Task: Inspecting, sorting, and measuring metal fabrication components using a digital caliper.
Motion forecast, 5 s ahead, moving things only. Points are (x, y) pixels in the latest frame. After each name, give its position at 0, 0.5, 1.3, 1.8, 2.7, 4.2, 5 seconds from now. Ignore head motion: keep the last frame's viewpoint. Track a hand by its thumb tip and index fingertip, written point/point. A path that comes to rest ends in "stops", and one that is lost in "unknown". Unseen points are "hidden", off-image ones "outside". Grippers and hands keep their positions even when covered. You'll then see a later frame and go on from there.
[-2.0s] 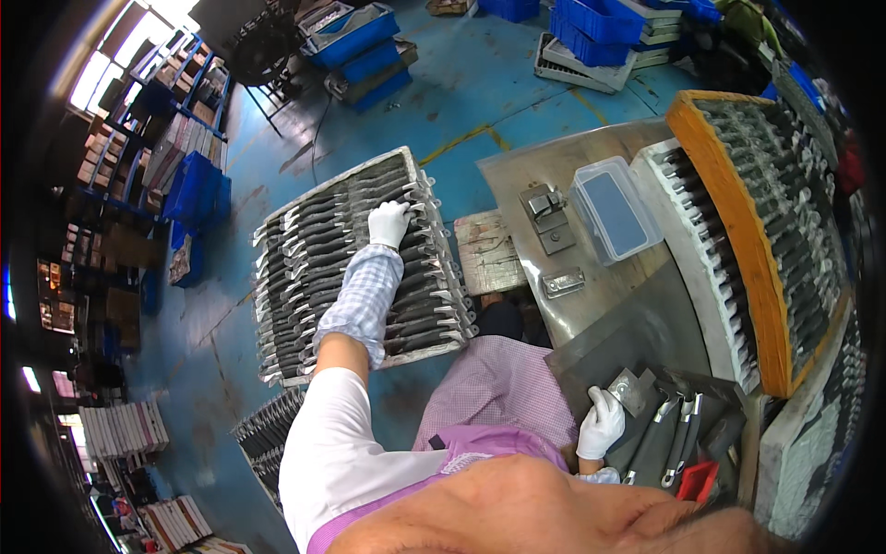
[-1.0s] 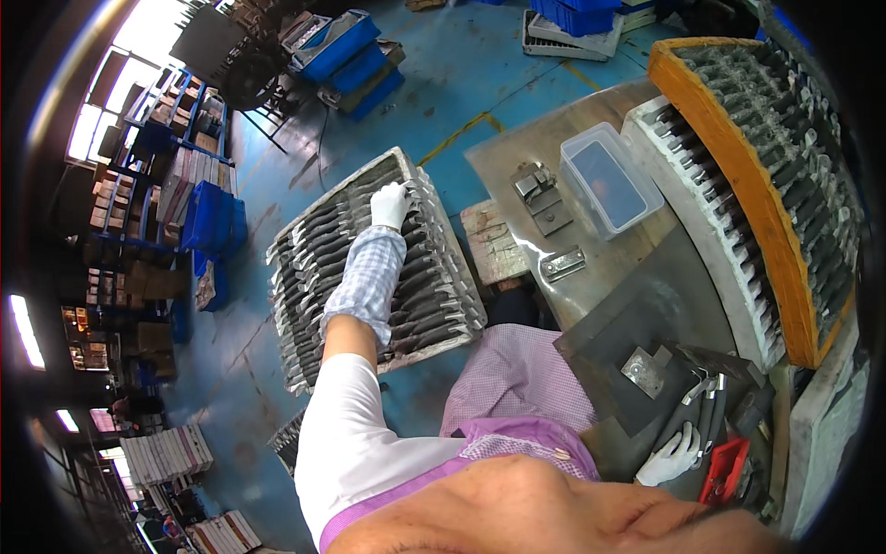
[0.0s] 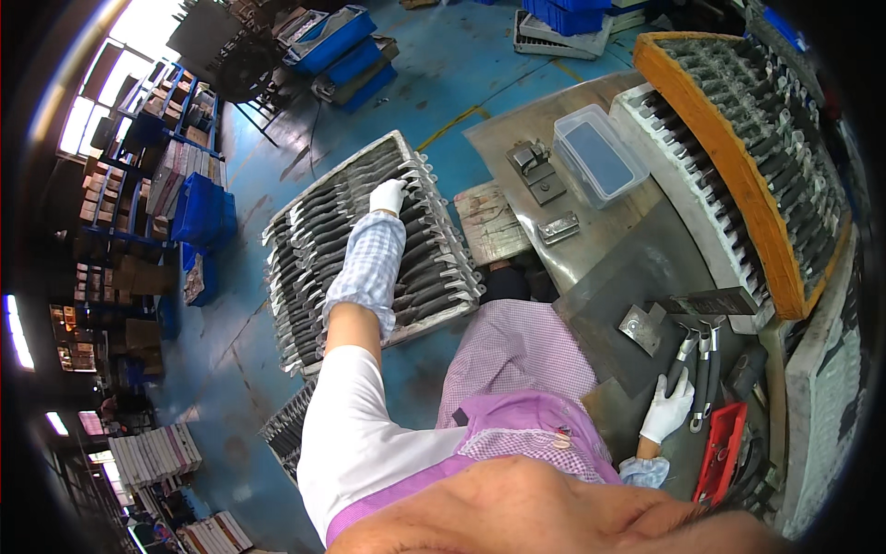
black and steel pan handle: (677, 371) (677, 371) (679, 371) (691, 434) (677, 317) (392, 162) hidden
left hand: (404, 190)/(405, 186) (405, 204)/(401, 194) (432, 221)/(436, 210) (617, 381)/(633, 375) (619, 316)/(611, 314) (394, 156)/(393, 148) (528, 289)/(538, 281)
right hand: (664, 378)/(687, 370) (668, 378)/(690, 374) (663, 373)/(684, 367) (649, 444)/(659, 435) (646, 329)/(655, 320) (640, 360)/(649, 344) (678, 389)/(706, 379)

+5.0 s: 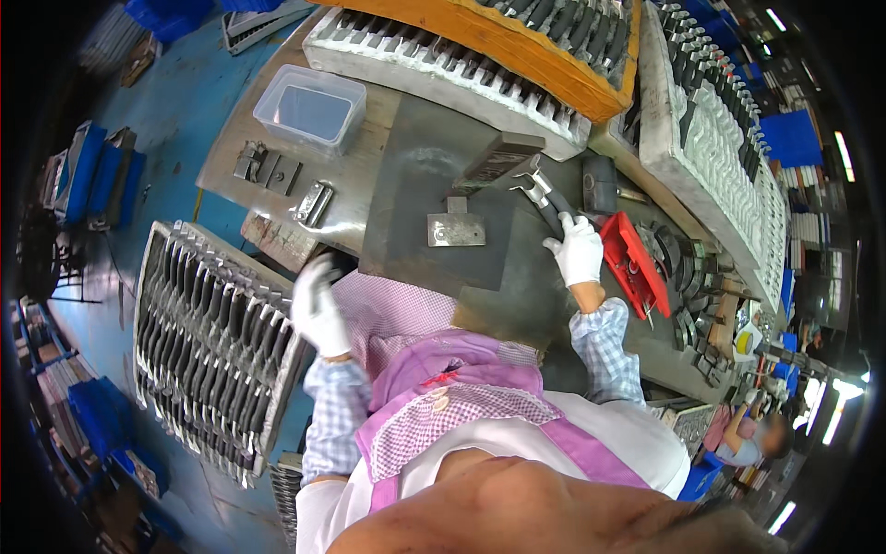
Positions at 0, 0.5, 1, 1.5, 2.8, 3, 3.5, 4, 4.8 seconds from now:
black and steel pan handle: (551, 217) (550, 220) (549, 240) (538, 321) (474, 212) (390, 285) (226, 283) (168, 250) hidden
left hand: (323, 279)/(326, 265) (482, 305)/(503, 294) (466, 298)/(483, 287) (501, 278)/(501, 270) (444, 237)/(427, 238) (396, 269)/(411, 260) (254, 279)/(261, 271) (167, 256)/(165, 243) (365, 266)/(367, 251)
right hand: (543, 244)/(564, 218) (541, 238)/(557, 215) (536, 249)/(542, 237) (526, 330)/(520, 317) (469, 229)/(469, 211) (424, 251)/(405, 245) (443, 237)/(436, 223) (541, 222)/(542, 208) (561, 234)/(561, 224)

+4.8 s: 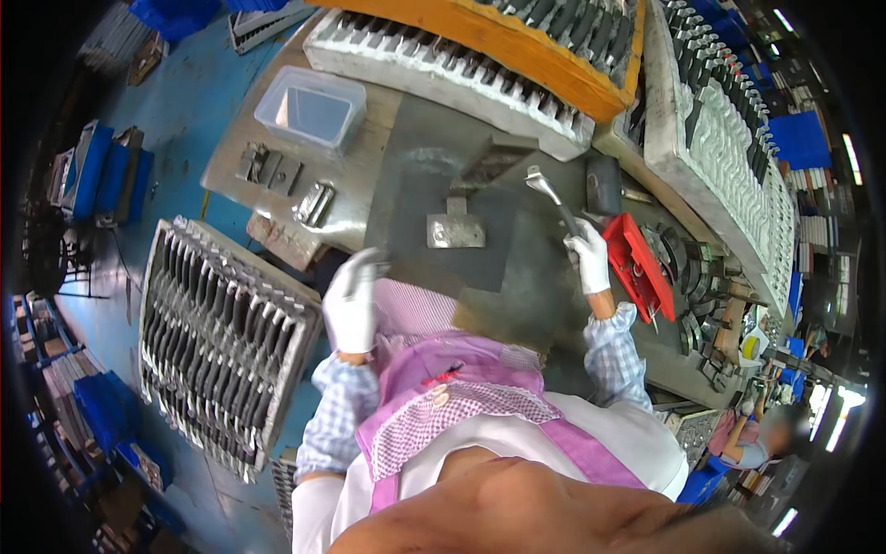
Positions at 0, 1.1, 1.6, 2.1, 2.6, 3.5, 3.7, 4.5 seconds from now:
black and steel pan handle: (569, 220) (474, 200) (459, 216) (462, 199) (521, 315) (483, 207) (476, 203) (453, 217)
left hand: (365, 267)/(367, 252) (408, 234)/(412, 231) (441, 238)/(419, 248) (432, 235)/(419, 246) (522, 342)/(517, 346) (427, 255)/(422, 240) (408, 240)/(409, 232) (436, 237)/(415, 248)
right hand: (564, 235)/(565, 225) (449, 220)/(459, 214) (479, 244)/(479, 233) (468, 227)/(465, 210) (517, 301)/(502, 302) (450, 231)/(459, 227) (450, 223)/(460, 219) (480, 242)/(478, 234)

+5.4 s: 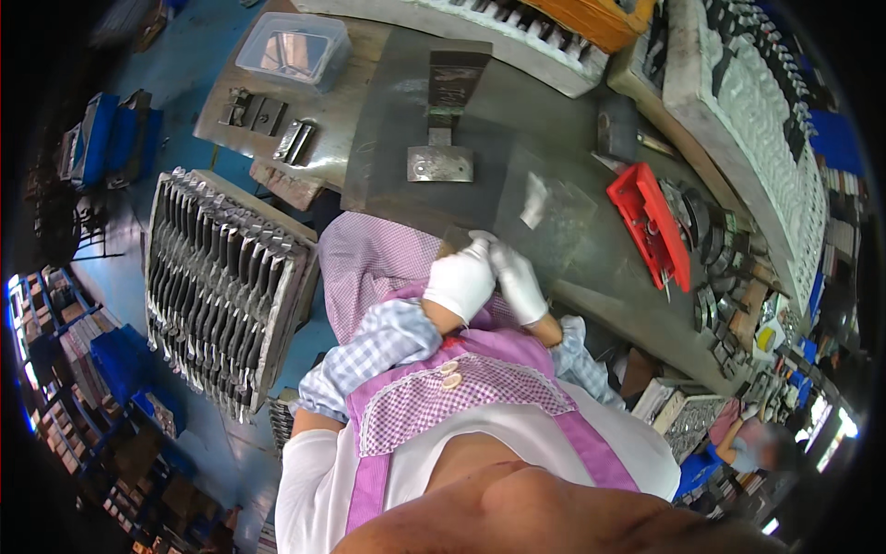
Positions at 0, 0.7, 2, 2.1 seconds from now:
black and steel pan handle: (504, 263) (505, 229) (434, 138) (434, 134)
left hand: (498, 262)/(484, 262) (427, 180)/(445, 183) (422, 169)/(404, 177) (421, 168)/(403, 176)
right hand: (496, 239)/(492, 247) (509, 220)/(489, 205) (463, 170)/(463, 151) (454, 168)/(453, 147)

